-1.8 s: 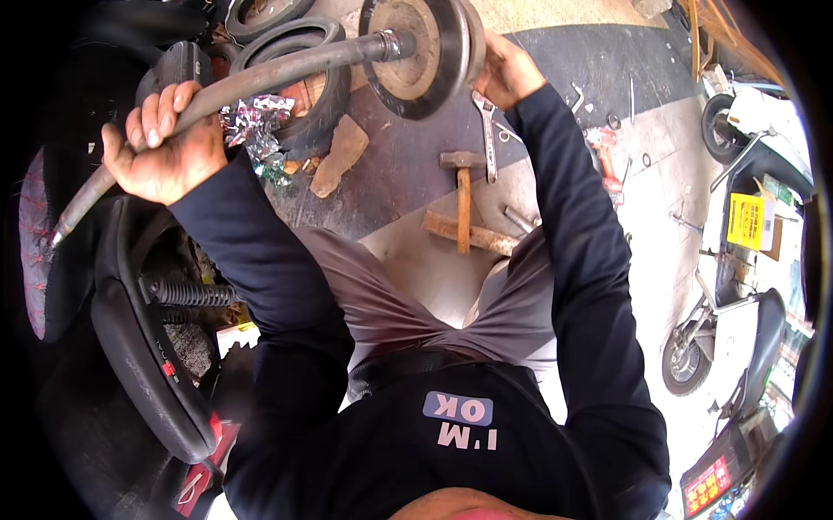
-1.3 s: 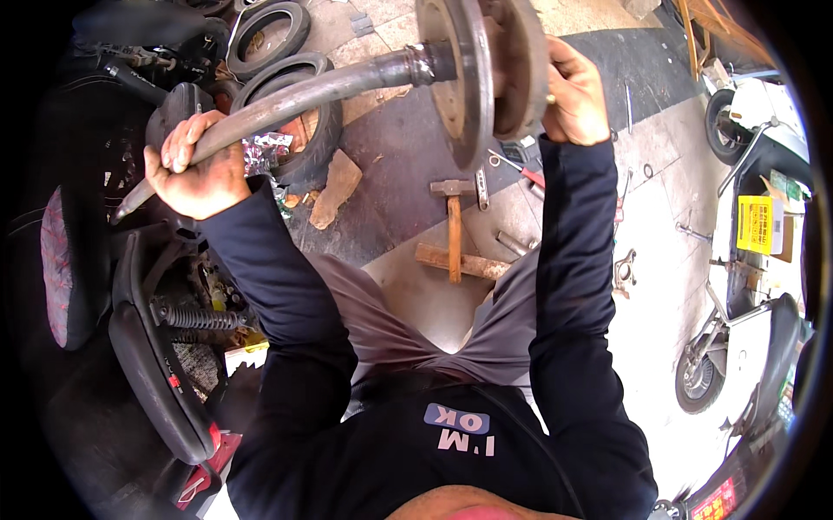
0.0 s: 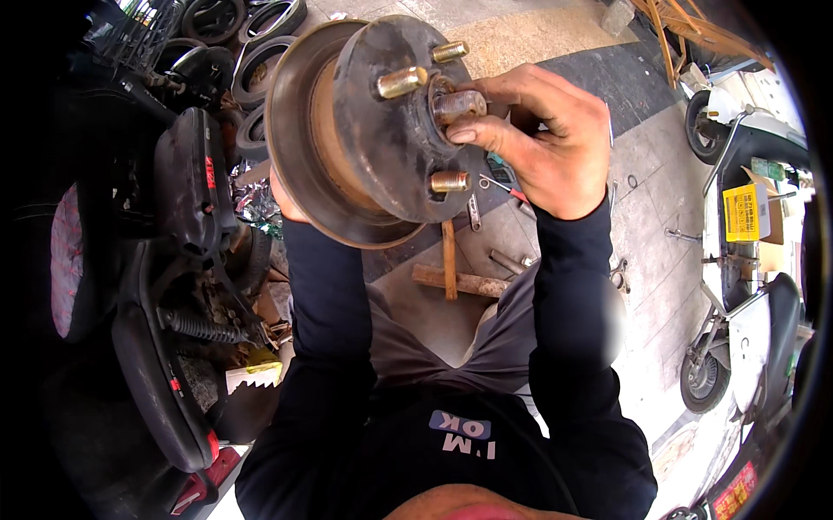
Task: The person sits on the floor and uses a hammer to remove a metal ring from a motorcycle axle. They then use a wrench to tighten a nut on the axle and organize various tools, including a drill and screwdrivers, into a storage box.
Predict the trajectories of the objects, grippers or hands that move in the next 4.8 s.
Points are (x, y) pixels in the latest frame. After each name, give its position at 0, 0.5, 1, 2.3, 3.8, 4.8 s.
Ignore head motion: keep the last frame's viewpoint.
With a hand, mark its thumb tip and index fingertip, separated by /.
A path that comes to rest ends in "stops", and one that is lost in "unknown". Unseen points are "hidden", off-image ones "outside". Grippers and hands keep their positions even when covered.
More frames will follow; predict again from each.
long steel axle shaft: (458, 107) (403, 170) (294, 136) (183, 221) (335, 150) (334, 175)
brake disc hub with studs: (377, 130) (348, 156) (399, 105) (280, 187) (348, 191) (345, 194)
wooden-handled hammer: (449, 253) (449, 253) (449, 253) (449, 253) (387, 201) (379, 144)
left hand: (287, 112)/(315, 109) (317, 161)/(340, 140) (273, 121)/(321, 81) (182, 192)/(200, 210) (339, 91)/(334, 105) (317, 96)/(317, 112)
right hand: (464, 132)/(473, 94) (415, 197)/(420, 131) (479, 93)/(492, 61) (335, 229)/(323, 217) (388, 212)/(404, 224) (378, 155)/(401, 160)

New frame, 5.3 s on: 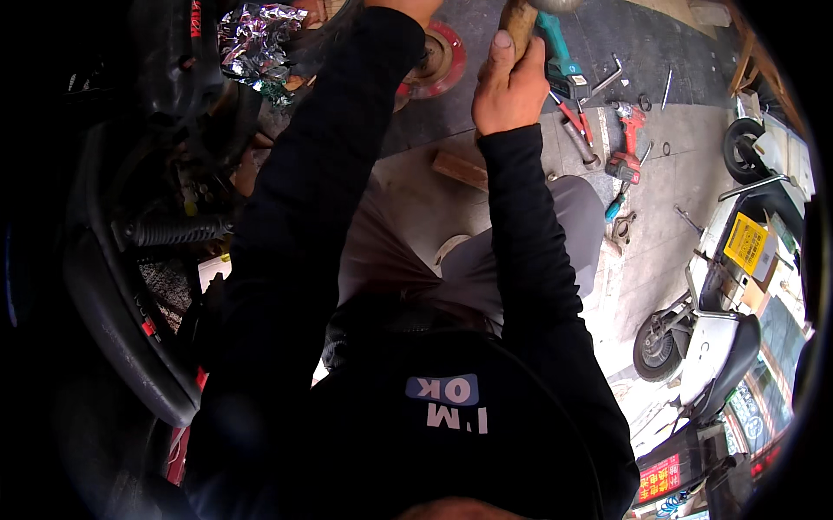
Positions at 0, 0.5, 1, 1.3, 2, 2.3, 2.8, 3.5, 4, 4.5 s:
long steel axle shaft: (416, 41) (426, 57) (407, 22) (417, 14) (418, 32) (416, 24) (421, 18) (417, 17) (413, 5) (407, 21)
brake disc hub with studs: (433, 60) (436, 62) (427, 63) (430, 58) (420, 59) (432, 59) (432, 60) (416, 53) (426, 48) (414, 41)
wooden-handled hammer: (519, 26) (545, 38) (516, 47) (477, 54) (444, 71) (505, 92) (459, 64) (448, 77) (435, 55) (501, 37)
right hand: (484, 38)/(497, 52) (505, 25)/(508, 41) (490, 38)/(494, 61) (456, 67)/(465, 85) (437, 74)/(441, 104) (490, 91)/(480, 120) (450, 66)/(453, 91) (442, 84)/(438, 114) (434, 67)/(433, 91) (467, 41)/(464, 55)

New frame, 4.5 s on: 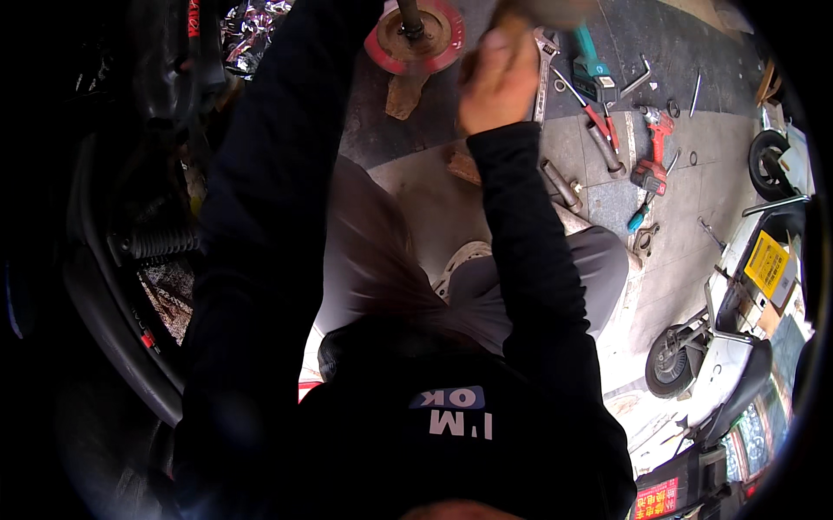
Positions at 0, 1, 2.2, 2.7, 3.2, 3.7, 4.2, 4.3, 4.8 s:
long steel axle shaft: (409, 13) hidden outside (637, 2) (734, 128) (589, 61) (523, 6) (499, 5) (492, 49)
brake disc hub with studs: (414, 35) (387, 68) stops
wooden-handled hammer: (514, 29) (516, 122) (546, 162) stops
dark metal sleeve ring: hidden hidden (737, 94) outside hidden (758, 160) (727, 101) (709, 89) (687, 115)
right hand: (477, 34)/(476, 50) (521, 146)/(536, 140) unknown

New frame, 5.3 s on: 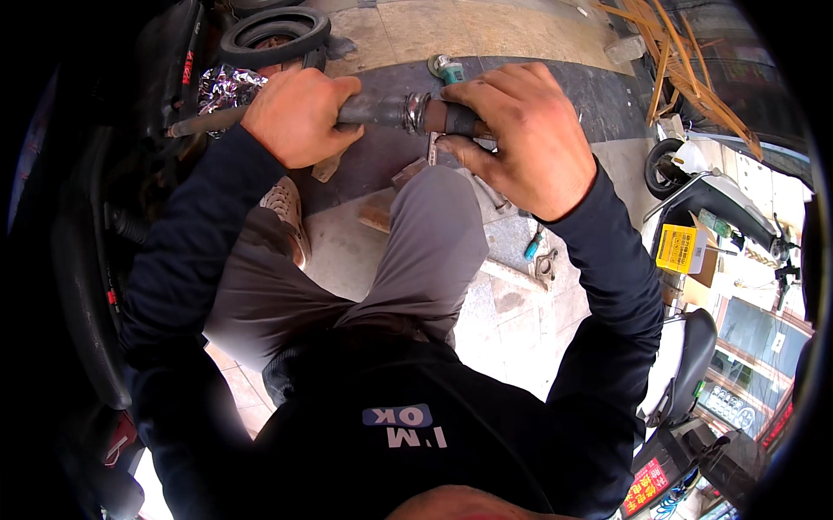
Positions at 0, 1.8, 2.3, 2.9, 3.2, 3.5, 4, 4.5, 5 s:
long steel axle shaft: (362, 109) (366, 77) (379, 93) (369, 97) (336, 113) (330, 120) (321, 118) (324, 106) (338, 101)
wooden-handled hammer: (410, 174) (412, 190) (408, 136) (389, 149) (395, 141) (390, 123) (398, 157) (391, 151) (393, 152)
dark metal sleeve ring: (461, 120) (398, 129) (404, 132) (400, 130) (398, 130) (393, 128) stops
left hand: (353, 126)/(341, 101) (382, 55)/(374, 70) (387, 43)/(376, 59) (383, 71)/(374, 84) (346, 102)/(338, 113) (339, 115)/(327, 127) (333, 94)/(333, 109) (325, 82)/(330, 94) (335, 78)/(336, 79)
right hand: (460, 145)/(460, 97) (415, 208)/(432, 195) (406, 146)/(409, 153) (396, 155)/(401, 163) (398, 149)/(401, 158) (393, 135)/(400, 144) (398, 163)/(405, 172) (391, 152)/(399, 156) (392, 162)/(399, 171)

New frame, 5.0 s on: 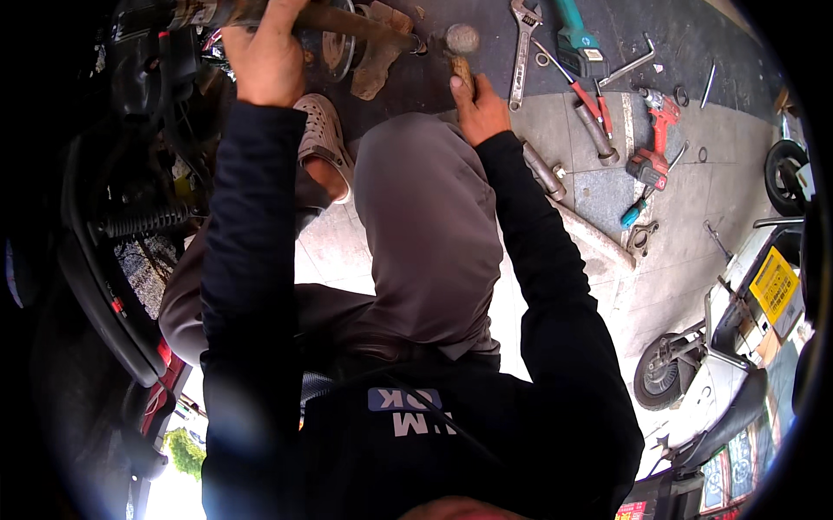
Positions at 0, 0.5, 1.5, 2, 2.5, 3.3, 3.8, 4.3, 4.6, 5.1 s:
long steel axle shaft: (306, 16) (364, 13) outside outside outside (206, 59) (118, 101) hidden (59, 116) (99, 130)
wooden-handled hammer: (461, 65) (466, 26) (432, 49) (512, 127) (516, 135) hidden hidden (584, 262) stops
dark metal sleeve ring: (418, 45) (414, 41) (434, 45) (443, 47) (482, 40) hidden hidden hidden hidden hidden
right hand: (453, 82)/(469, 92) (447, 44)/(469, 55) (433, 71)/(450, 78) (514, 150)/(531, 135) (522, 160)/(534, 143) (425, 75)/(429, 40) (431, 63)/(458, 13) outside outside (453, 37)/(476, 34)

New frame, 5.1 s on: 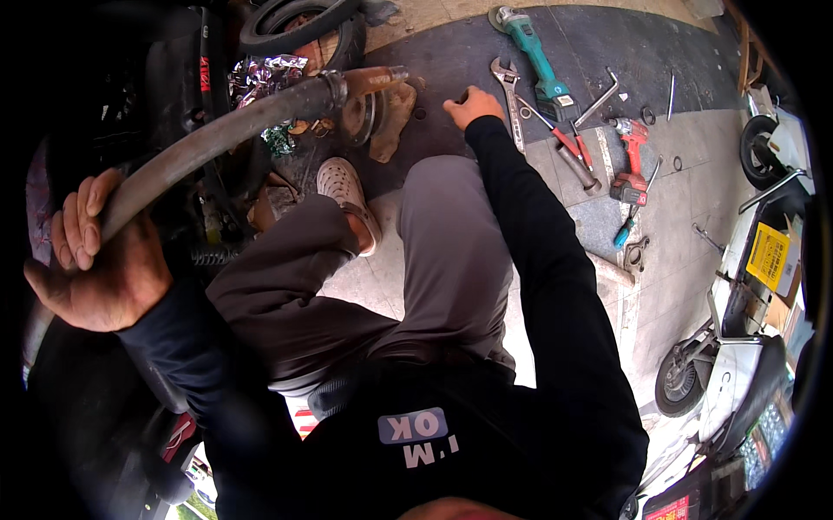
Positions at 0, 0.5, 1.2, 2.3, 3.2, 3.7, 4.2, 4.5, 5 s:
long steel axle shaft: (195, 148) (267, 133) (437, 81) (461, 88) (460, 101) (458, 137) (447, 98) (462, 76) (469, 55)
wooden-handled hammer: (573, 255) (573, 255) (573, 255) (573, 255) (573, 255) (533, 175) (521, 166) stops
adjustable wrench: (510, 99) (510, 99) (510, 99) (494, 151) (488, 158) (519, 183) (502, 173) (507, 175) (456, 170)
dark metal sleeve ring: hidden (530, 157) (565, 123) hidden hidden hidden hidden hidden hidden
left hand: (35, 277)/(68, 273) (147, 126)/(177, 159) (475, 68)/(464, 84) (494, 72)/(477, 81) (504, 108)/(483, 118) (506, 147)/(478, 147) (488, 106)/(475, 114) (490, 59)/(479, 74) (505, 51)/(492, 65)
right hand: (451, 102)/(469, 96) (517, 153)/(525, 155) (556, 115)/(567, 115) (484, 168)/(495, 156) (466, 177)/(477, 158) (520, 182)/(530, 166) (462, 197)/(476, 179) (474, 191)/(487, 167) (480, 174)/(490, 167)

